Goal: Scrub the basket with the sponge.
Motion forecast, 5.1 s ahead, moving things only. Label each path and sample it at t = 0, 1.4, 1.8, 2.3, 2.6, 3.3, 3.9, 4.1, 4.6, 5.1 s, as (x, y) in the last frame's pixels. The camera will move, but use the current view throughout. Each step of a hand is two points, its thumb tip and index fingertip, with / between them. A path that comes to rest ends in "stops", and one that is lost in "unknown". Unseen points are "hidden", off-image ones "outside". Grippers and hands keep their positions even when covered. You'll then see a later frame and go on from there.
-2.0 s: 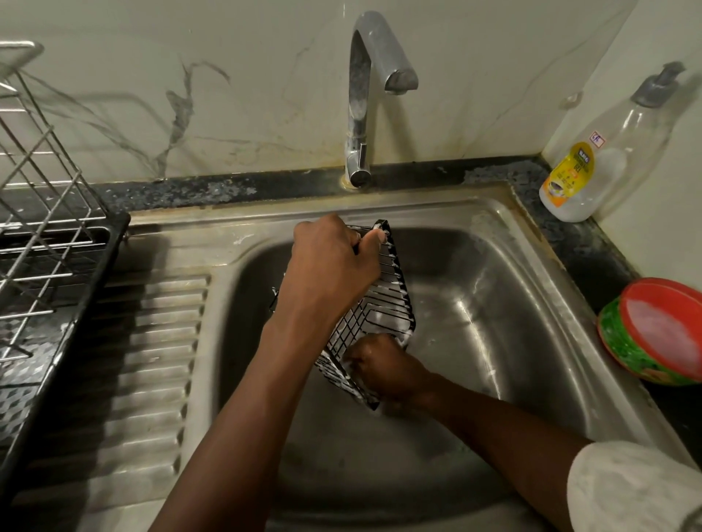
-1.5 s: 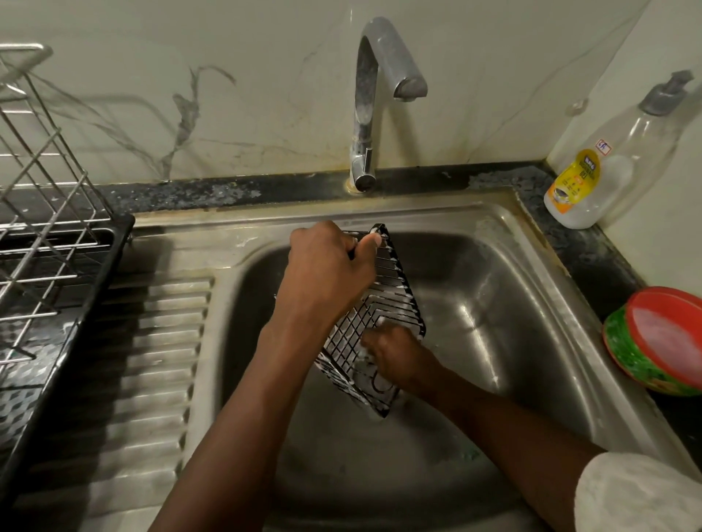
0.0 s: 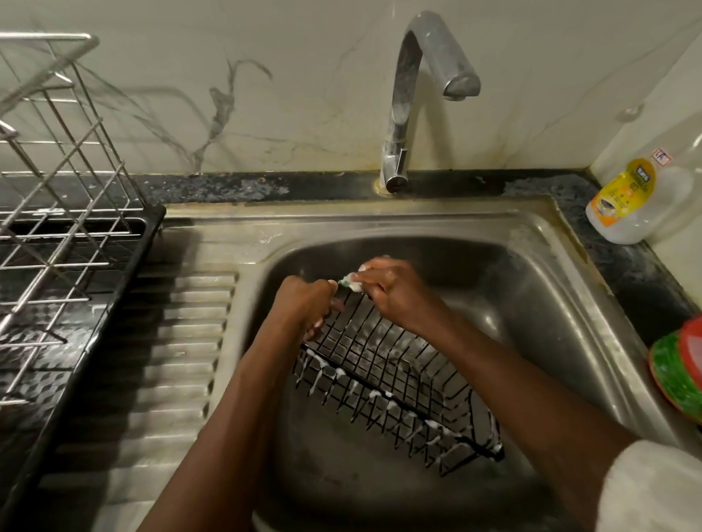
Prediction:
black wire basket: (397, 382) (402, 377) (409, 389) (405, 366) (399, 356) (416, 347) (430, 347) (433, 349) (438, 343) (432, 335)
small soapy green sponge: (351, 283) (372, 301) (425, 339) (459, 337) (432, 318) (384, 295) (342, 336) (365, 288) (367, 287) (352, 352)
left hand: (330, 287)/(338, 308) (333, 294)/(340, 308) (341, 300)/(345, 305) (334, 291)/(333, 308) (329, 285)/(333, 304) (337, 285)/(355, 307) (335, 276)/(352, 302) (340, 274)/(358, 303) (351, 273)/(368, 304) (355, 293)/(359, 299)
right hand: (364, 281)/(351, 277) (381, 301)/(367, 301) (441, 336)/(419, 330) (477, 335)/(455, 329) (456, 315)/(431, 311) (392, 296)/(386, 285) (347, 338)/(347, 330) (367, 299)/(362, 293) (371, 294)/(367, 287) (357, 359)/(353, 352)

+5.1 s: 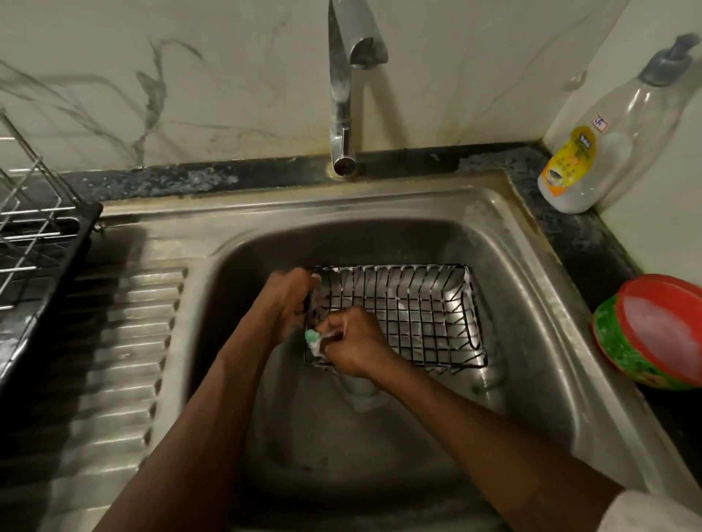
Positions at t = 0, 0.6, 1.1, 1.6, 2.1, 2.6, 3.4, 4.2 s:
small soapy green sponge: (315, 340) (376, 315) (413, 296) (413, 273) (678, 277) (635, 304) (626, 306) (336, 290)
left hand: (315, 280)/(321, 286) (336, 372)/(339, 369) (326, 305)/(318, 328) (369, 290)/(369, 279) (644, 301)/(654, 296) (623, 334)/(627, 318) (623, 339)/(616, 314) (300, 321)/(304, 332)
right hand: (320, 347)/(315, 340) (380, 331)/(377, 324) (407, 307)/(415, 305) (413, 284)/(415, 281) (675, 280)/(682, 282) (653, 325)/(637, 307) (668, 326)/(654, 316) (344, 318)/(328, 306)

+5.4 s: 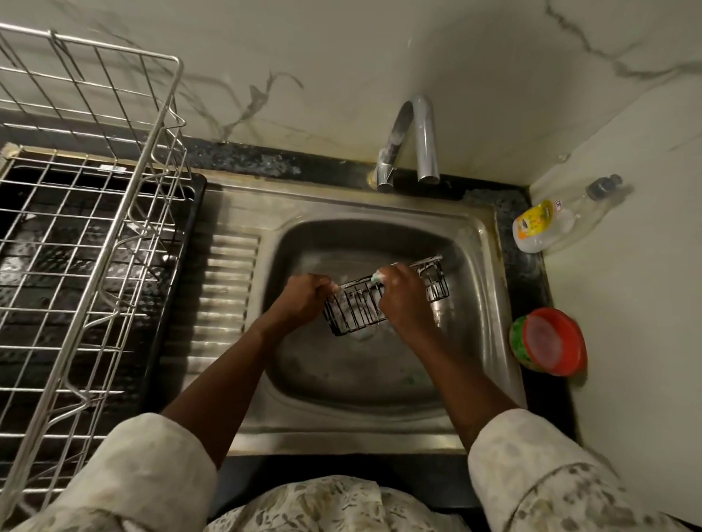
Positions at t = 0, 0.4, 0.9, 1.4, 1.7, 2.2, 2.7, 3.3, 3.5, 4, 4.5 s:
small soapy green sponge: (377, 279) (432, 257) (347, 295) (353, 314) (350, 285) (366, 295) (377, 273) (386, 320) (394, 290) (403, 301) (419, 288)
left hand: (331, 284)/(330, 297) (328, 284)/(331, 295) (331, 284)/(329, 298) (334, 283)/(327, 300) (326, 286)/(330, 298) (326, 287)/(330, 297) (330, 282)/(338, 280) (360, 282)/(363, 285) (359, 282)/(364, 277) (354, 284)/(365, 276) (354, 282)/(364, 276)
right hand: (402, 291)/(390, 276) (432, 274)/(428, 258) (362, 308)/(346, 297) (367, 327)/(346, 311) (374, 298)/(353, 284) (394, 319)/(369, 302) (397, 279)/(379, 266) (402, 333)/(381, 323) (409, 302)/(389, 292) (416, 307)/(401, 298) (437, 304)/(420, 288)

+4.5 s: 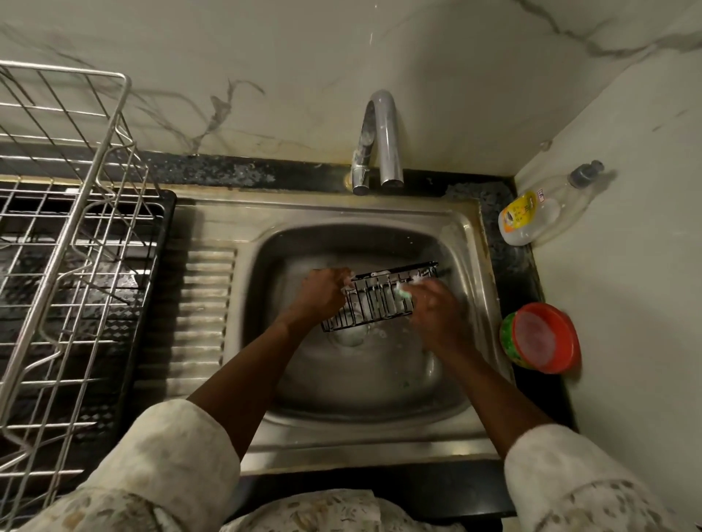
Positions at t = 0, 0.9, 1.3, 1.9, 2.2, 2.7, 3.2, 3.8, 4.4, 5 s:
black wire basket: (380, 297) (381, 297) (376, 299) (362, 282) (351, 283) (349, 286) (352, 288) (359, 291) stops
small soapy green sponge: (404, 291) (429, 288) (433, 276) (366, 251) (330, 262) (334, 261) (367, 270) (391, 261) (368, 283) (405, 258)
left hand: (336, 289)/(347, 281) (341, 286)/(350, 281) (417, 270)/(410, 284) (336, 248)/(344, 273) (319, 247)/(326, 266) (320, 247)/(322, 265) (321, 248)/(319, 266) (344, 262)/(347, 263) (341, 258)/(343, 264) (348, 263)/(350, 267)
right hand: (423, 305)/(405, 291) (447, 298)/(436, 279) (441, 278)/(434, 263) (373, 258)/(368, 244) (342, 265)/(330, 252) (349, 264)/(330, 254) (391, 281)/(371, 264) (406, 270)/(397, 255) (377, 299)/(363, 283) (420, 265)/(410, 250)

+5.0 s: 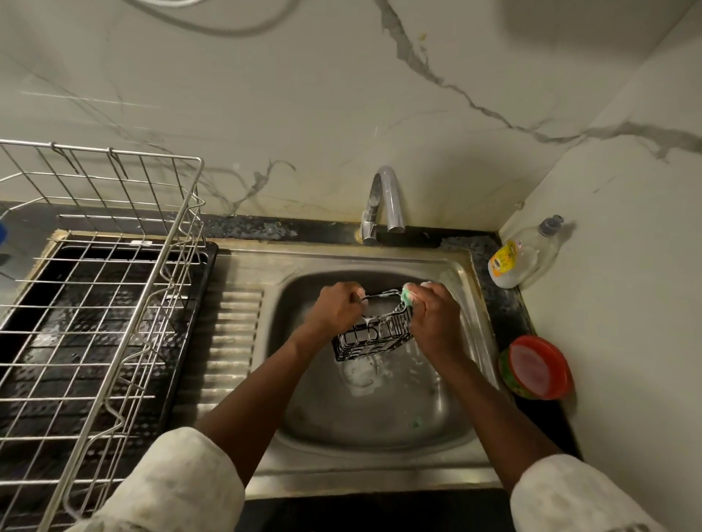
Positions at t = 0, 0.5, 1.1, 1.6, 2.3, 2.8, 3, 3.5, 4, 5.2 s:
small soapy green sponge: (408, 294) (407, 316) (399, 303) (379, 307) (361, 301) (346, 313) (332, 316) (332, 309) (346, 307) (380, 311)
left hand: (360, 299)/(362, 303) (378, 290)/(378, 284) (367, 283)/(361, 307) (359, 278)/(348, 320) (344, 283)/(346, 324) (324, 292)/(322, 329) (323, 298)/(314, 330) (324, 297)/(312, 324) (331, 297)/(327, 312) (355, 309)/(364, 303)
right hand: (422, 300)/(412, 288) (423, 315)/(406, 305) (416, 300)/(401, 293) (393, 302)/(383, 292) (374, 312)/(361, 296) (358, 321)/(344, 312) (337, 320)/(331, 323) (345, 315)/(332, 310) (357, 316)/(345, 306) (386, 335)/(370, 323)

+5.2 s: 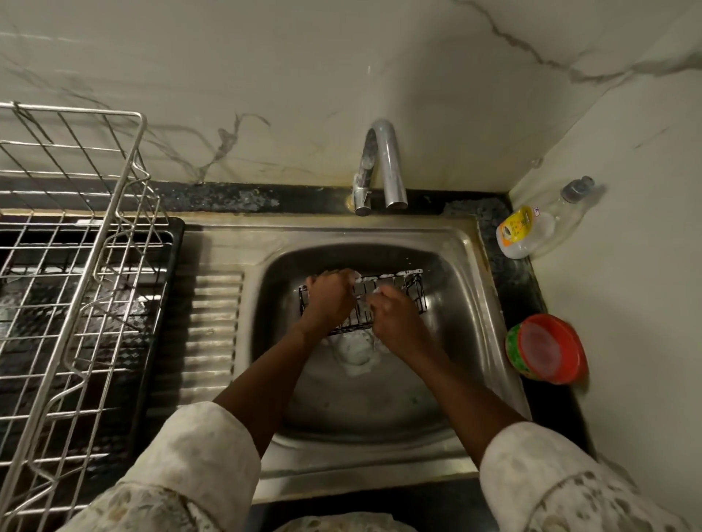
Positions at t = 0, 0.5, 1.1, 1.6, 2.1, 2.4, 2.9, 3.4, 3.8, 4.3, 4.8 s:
black wire basket: (363, 302) (362, 302) (363, 304) (363, 306) (363, 305) (364, 306) (368, 304) (352, 315) (375, 288) (351, 296) (347, 294)
small soapy green sponge: (376, 290) (379, 309) (382, 298) (394, 305) (411, 315) (402, 276) (430, 285) (413, 291) (403, 254) (341, 271) (323, 277)
left hand: (348, 288)/(358, 280) (349, 282)/(358, 281) (348, 287)/(360, 285) (350, 286)/(359, 287) (351, 282)/(359, 287) (354, 280)/(359, 289) (354, 278)/(358, 285) (405, 291)/(407, 301) (368, 249)/(370, 279) (329, 250)/(333, 274) (318, 259)/(324, 278)
right hand: (383, 316)/(366, 304) (391, 319)/(377, 307) (403, 313)/(384, 294) (413, 317)/(396, 307) (424, 316)/(409, 306) (421, 288)/(406, 277) (436, 288)/(423, 279) (418, 297)/(410, 291) (404, 253)/(410, 250) (349, 279)/(335, 275) (336, 278)/(323, 273)

